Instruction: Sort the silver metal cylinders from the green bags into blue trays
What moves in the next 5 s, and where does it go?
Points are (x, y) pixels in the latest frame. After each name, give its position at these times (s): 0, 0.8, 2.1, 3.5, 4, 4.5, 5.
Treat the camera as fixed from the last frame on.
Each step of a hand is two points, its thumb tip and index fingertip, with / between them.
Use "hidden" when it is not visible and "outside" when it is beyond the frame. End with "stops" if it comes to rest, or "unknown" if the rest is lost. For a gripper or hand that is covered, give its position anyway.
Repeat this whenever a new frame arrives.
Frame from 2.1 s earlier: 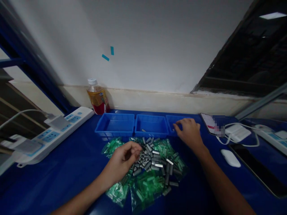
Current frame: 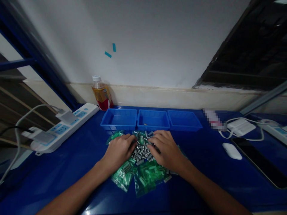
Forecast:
small silver metal cylinder: hidden (141, 146) (144, 144) (144, 146) (145, 147) (179, 120) (177, 121)
left hand: (135, 143)/(136, 143) (140, 148)/(140, 149) (144, 145)/(141, 147) (142, 150)/(143, 151) (143, 148)/(141, 153) (141, 151)/(143, 152) (143, 142)/(147, 141)
right hand: (149, 146)/(148, 144) (144, 147)/(142, 149) (147, 148)/(145, 148) (148, 148)/(146, 149) (149, 148)/(144, 144) (181, 120)/(181, 122) (156, 140)/(152, 140)

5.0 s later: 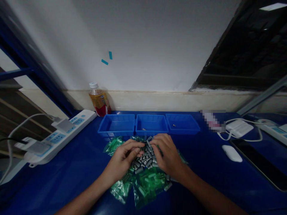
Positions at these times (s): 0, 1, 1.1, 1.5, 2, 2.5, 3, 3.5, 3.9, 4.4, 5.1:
short silver metal cylinder: hidden (143, 151) (144, 153) (145, 155) (145, 154) (144, 151) (179, 119) (178, 124) (178, 127) stops
left hand: (141, 148)/(145, 147) (141, 153)/(143, 154) (141, 153)/(142, 158) (142, 158)/(146, 155) (143, 156)/(144, 158) (141, 154)/(144, 154) (143, 158)/(145, 157) (142, 158)/(143, 156) (141, 156)/(139, 156) (140, 152)/(141, 147) (136, 146)/(137, 143)
right hand: (154, 145)/(150, 146) (147, 155)/(144, 152) (148, 156)/(145, 154) (150, 154)/(147, 156) (149, 157)/(145, 156) (147, 156)/(144, 152) (180, 121)/(181, 123) (165, 133)/(165, 134) (149, 149)/(151, 147) (146, 157)/(145, 156) (145, 156)/(144, 155)

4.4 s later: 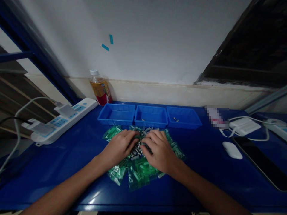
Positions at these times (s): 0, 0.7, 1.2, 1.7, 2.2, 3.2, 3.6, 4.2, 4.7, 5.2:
short silver metal cylinder: hidden hidden hidden hidden hidden hidden (140, 138) (176, 112) (172, 116) (172, 116)
left hand: (137, 140)/(139, 136) (133, 135)/(135, 133) (134, 134)/(137, 131) (137, 136)/(140, 135) (134, 136)/(137, 130) (140, 142)/(142, 132) (137, 139)/(137, 143) (128, 146)/(126, 146) (127, 141)/(127, 144) (143, 147)/(135, 148)
right hand: (142, 145)/(142, 144) (142, 144)/(140, 143) (142, 143)/(142, 142) (144, 141)/(142, 138) (144, 140)/(142, 138) (148, 136)/(146, 139) (143, 142)/(139, 137) (176, 112)/(178, 114) (174, 107)/(175, 112) (140, 152)/(139, 150)

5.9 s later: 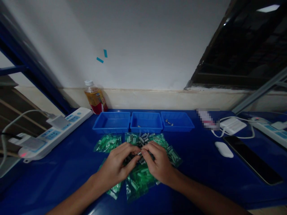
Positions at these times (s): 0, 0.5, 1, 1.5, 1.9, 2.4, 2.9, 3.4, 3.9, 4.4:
short silver metal cylinder: (140, 153) (139, 151) (139, 150) (144, 143) (171, 118) (171, 125) stops
short silver metal cylinder: hidden hidden hidden hidden hidden hidden hidden (135, 151) (142, 126) (145, 89)
left hand: (138, 156)/(140, 154) (136, 153)/(137, 157) (136, 154)/(138, 152) (138, 154)/(140, 150) (132, 151)/(133, 152) (126, 151)/(129, 151) (125, 150)/(127, 151) (136, 150)/(135, 156) (138, 131)/(142, 128) (145, 90)/(141, 104)
right hand: (142, 150)/(142, 156) (141, 155)/(139, 154) (144, 153)/(138, 151) (147, 145)/(145, 144) (172, 117)/(174, 119) (144, 145)/(144, 144) (138, 153)/(139, 153) (139, 154)/(137, 154) (146, 127)/(145, 132) (146, 97)/(145, 100)

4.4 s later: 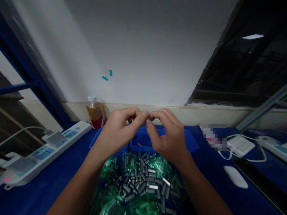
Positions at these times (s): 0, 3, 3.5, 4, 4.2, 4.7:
short silver metal cylinder: (148, 118) (177, 135) (174, 140) stops
right hand: (148, 122)/(147, 125) (176, 140)/(176, 140) (150, 154)/(152, 153) (143, 166)/(141, 166) (141, 171)/(141, 172) (138, 181)/(135, 178)

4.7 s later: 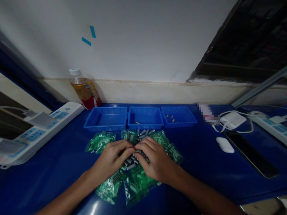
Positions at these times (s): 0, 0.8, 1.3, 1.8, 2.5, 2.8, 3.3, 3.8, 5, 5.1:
long silver metal cylinder: (135, 149) (136, 148) (144, 132) (136, 116) stops
short silver metal cylinder: hidden hidden hidden hidden (137, 152) (138, 149) (136, 152) (136, 148) (165, 111) (165, 112)
left hand: (133, 149)/(133, 154) (133, 152)/(136, 147) (132, 150)/(134, 145) (131, 150)/(137, 148) (136, 149)/(136, 139) (138, 154)/(138, 146) (133, 152)/(132, 150) (134, 151)/(135, 150) (129, 151)/(130, 153) (129, 152)/(131, 153)
right hand: (137, 153)/(134, 151) (139, 151)/(136, 151) (146, 135)/(144, 133) (135, 116)/(137, 116) (137, 154)/(137, 150) (139, 152)/(140, 150) (139, 154)/(136, 153) (140, 150)/(138, 150) (166, 113)/(164, 114) (166, 113)/(164, 113)

